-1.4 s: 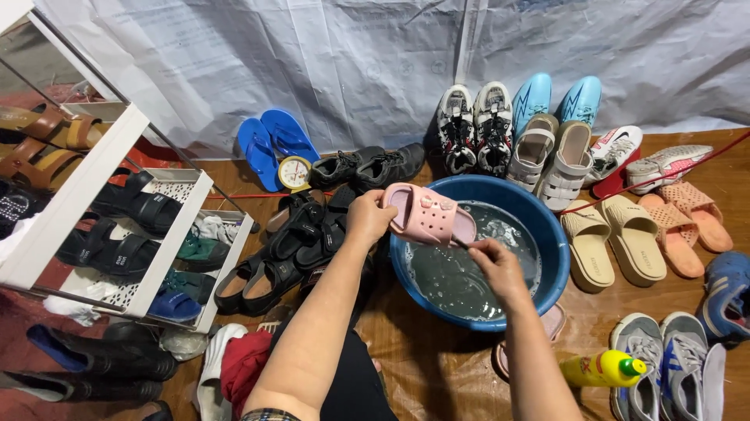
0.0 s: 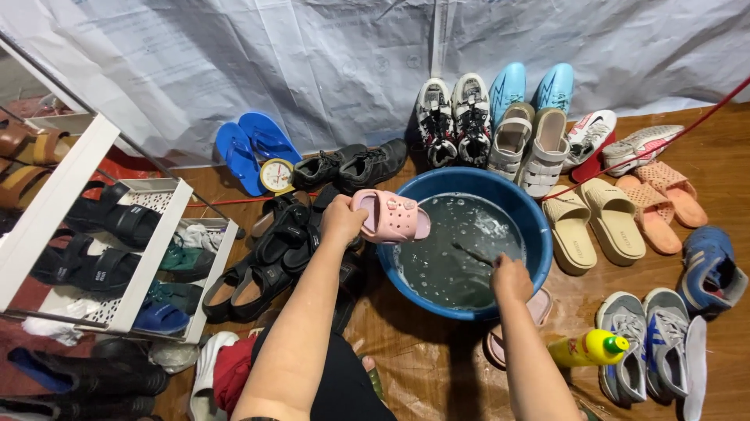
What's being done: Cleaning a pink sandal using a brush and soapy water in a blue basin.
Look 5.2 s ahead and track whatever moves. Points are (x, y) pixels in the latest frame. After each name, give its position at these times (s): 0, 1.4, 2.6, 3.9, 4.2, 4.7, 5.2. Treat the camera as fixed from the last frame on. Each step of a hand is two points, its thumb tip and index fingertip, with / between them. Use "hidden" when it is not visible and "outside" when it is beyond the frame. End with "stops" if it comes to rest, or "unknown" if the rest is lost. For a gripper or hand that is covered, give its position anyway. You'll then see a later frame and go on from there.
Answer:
pink slide sandal: (393, 218) (404, 213) (410, 219) (398, 215) (402, 216) (401, 209) (397, 206)
thin black brush: (473, 255) (446, 243) (454, 229) (468, 233) (476, 280) (421, 224) (430, 218)
right hand: (497, 264)/(498, 263) (463, 253)/(461, 247) (473, 240)/(473, 234) (492, 248)/(498, 249) (494, 271)/(499, 275) (453, 249)/(447, 241) (455, 250)/(449, 247)

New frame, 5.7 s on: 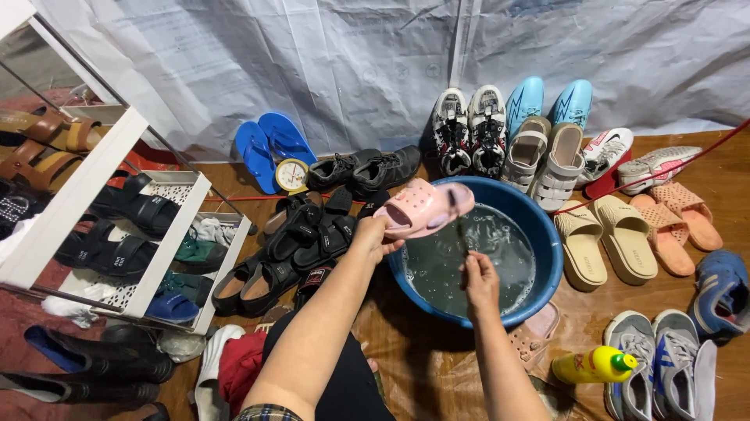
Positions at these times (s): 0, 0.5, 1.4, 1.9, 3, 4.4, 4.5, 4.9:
thin black brush: (458, 225) (474, 218) (499, 233) (470, 248) (498, 239) (480, 234) (498, 233) (483, 235)
right hand: (472, 258)/(466, 255) (487, 256)/(482, 252) (513, 263)/(513, 260) (505, 266)/(503, 260) (530, 257)/(526, 252) (510, 257)/(511, 251) (528, 255)/(529, 250) (513, 254)/(513, 253)

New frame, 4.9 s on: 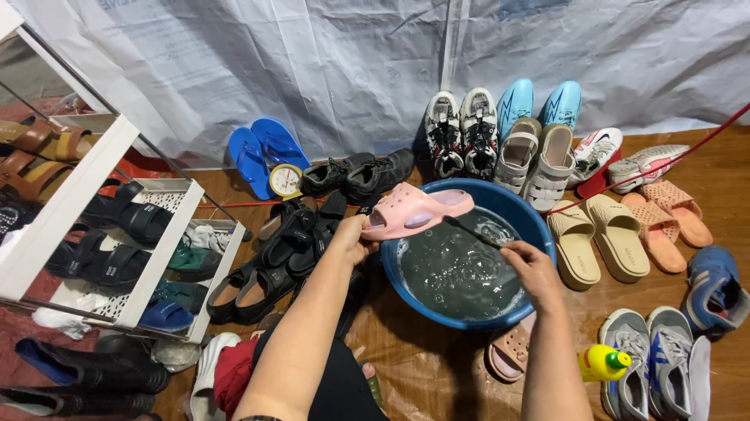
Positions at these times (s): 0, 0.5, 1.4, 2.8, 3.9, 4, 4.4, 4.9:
thin black brush: (473, 233) (497, 224) (480, 258) (444, 231) (488, 222) (473, 228) (469, 221) (485, 219)
left hand: (371, 222)/(374, 221) (369, 222)/(372, 221) (367, 224)/(368, 218) (378, 223)/(371, 208) (376, 220)/(377, 206) (379, 222)/(382, 207) (374, 220)/(378, 207) (368, 218)/(376, 203)
right hand: (503, 251)/(503, 249) (514, 247)/(515, 245) (509, 274)/(510, 274) (471, 252)/(473, 247) (502, 253)/(503, 254) (484, 244)/(484, 243) (486, 251)/(488, 253) (499, 252)/(499, 252)

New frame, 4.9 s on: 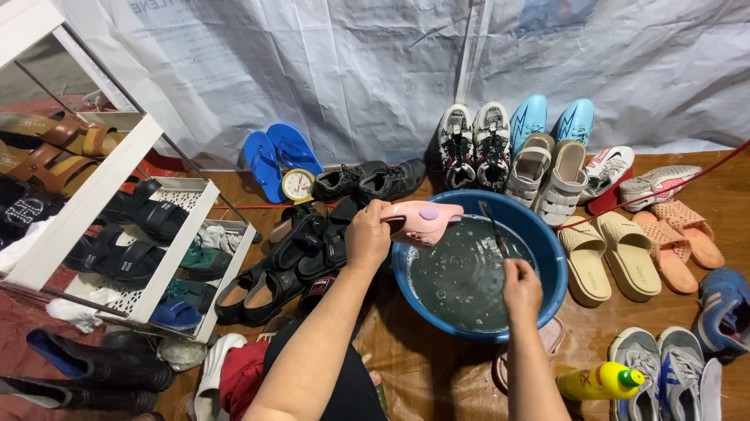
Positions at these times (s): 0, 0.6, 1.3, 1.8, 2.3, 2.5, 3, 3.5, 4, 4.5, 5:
pink slide sandal: (422, 222) (427, 248) (445, 248) (471, 242) (506, 249) (521, 248) (512, 243) (509, 248) (503, 246) (496, 247) (484, 253)
thin black brush: (495, 230) (457, 233) (451, 238) (450, 232) (436, 268) (443, 258) (473, 219) (464, 233) (464, 231) (463, 227) (457, 224)
left hand: (380, 224)/(388, 210) (400, 234)/(405, 223) (437, 240)/(435, 208) (455, 235)/(453, 224) (426, 274)/(422, 273) (448, 307)/(447, 307) (449, 234)/(461, 219) (435, 250)/(443, 240) (437, 249)/(444, 241) (438, 248)/(444, 239) (432, 243)/(438, 235)
right hand: (507, 264)/(507, 265) (468, 260)/(464, 259) (456, 265)/(457, 267) (461, 260)/(463, 257) (523, 270)/(546, 252) (538, 265)/(559, 244) (526, 251)/(545, 245) (527, 250)/(547, 244) (520, 246)/(537, 243) (519, 241)/(529, 240) (501, 246)/(515, 241)

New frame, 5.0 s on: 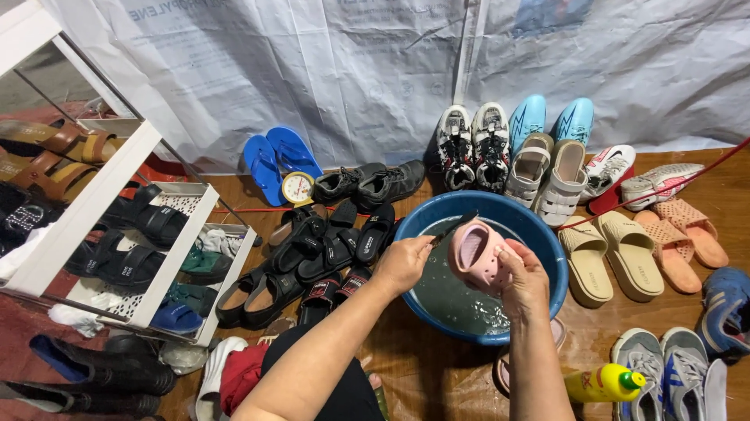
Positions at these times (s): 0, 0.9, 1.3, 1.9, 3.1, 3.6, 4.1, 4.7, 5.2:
pink slide sandal: (482, 256) (484, 253) (490, 247) (514, 238) (502, 248) (485, 254) (490, 256) (493, 259) (497, 253)
thin black brush: (455, 228) (452, 228) (444, 229) (461, 246) (465, 241) (463, 229) (463, 231) (463, 240) (467, 235)
left hand: (429, 246)/(436, 239) (429, 247)/(434, 240) (427, 247)/(428, 235) (434, 265)/(433, 255) (438, 263)/(443, 253) (441, 253)/(444, 239) (438, 253)/(443, 243) stops
right hand: (499, 249)/(512, 244) (505, 247)/(518, 243) (504, 246)/(525, 238) (531, 238)/(553, 239) (532, 245)/(538, 247) (513, 247)/(519, 250) (512, 251)/(522, 243) (515, 252)/(524, 244) (522, 245)/(527, 242)

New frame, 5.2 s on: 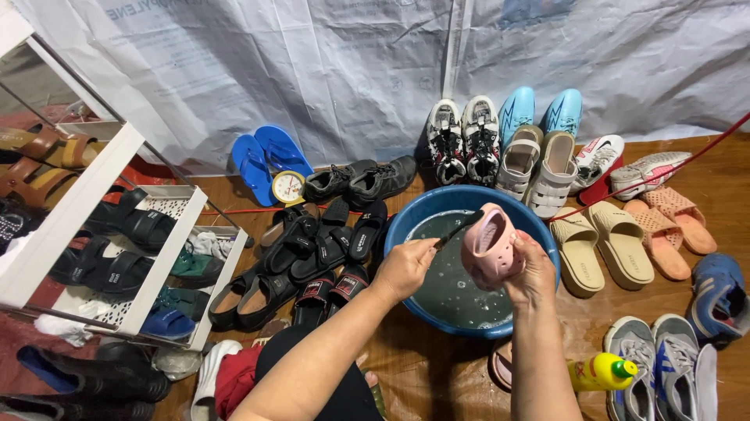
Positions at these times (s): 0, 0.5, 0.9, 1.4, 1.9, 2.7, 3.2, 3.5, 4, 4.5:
pink slide sandal: (491, 246) (505, 238) (523, 237) (534, 235) (539, 242) (533, 232) (540, 230) (545, 228) (553, 230) (552, 233)
thin black brush: (461, 228) (468, 230) (468, 253) (446, 270) (456, 266) (479, 258) (498, 260) (483, 276) (469, 267) (463, 262)
left hand: (432, 251)/(440, 242) (442, 251)/(449, 238) (441, 269)/(446, 261) (423, 272)/(420, 273) (440, 290)/(436, 293) (460, 290)/(461, 266) (475, 298)/(477, 269) (460, 311)/(463, 284) (461, 306)/(454, 284) (461, 303)/(453, 281)
right hand: (516, 236)/(521, 234) (540, 228)/(536, 231) (560, 232)/(555, 230) (575, 230)/(567, 226) (577, 239)/(571, 235) (577, 228)/(564, 226) (587, 228)/(573, 224) (592, 228)/(578, 223) (599, 235)/(587, 229) (600, 240)/(583, 234)

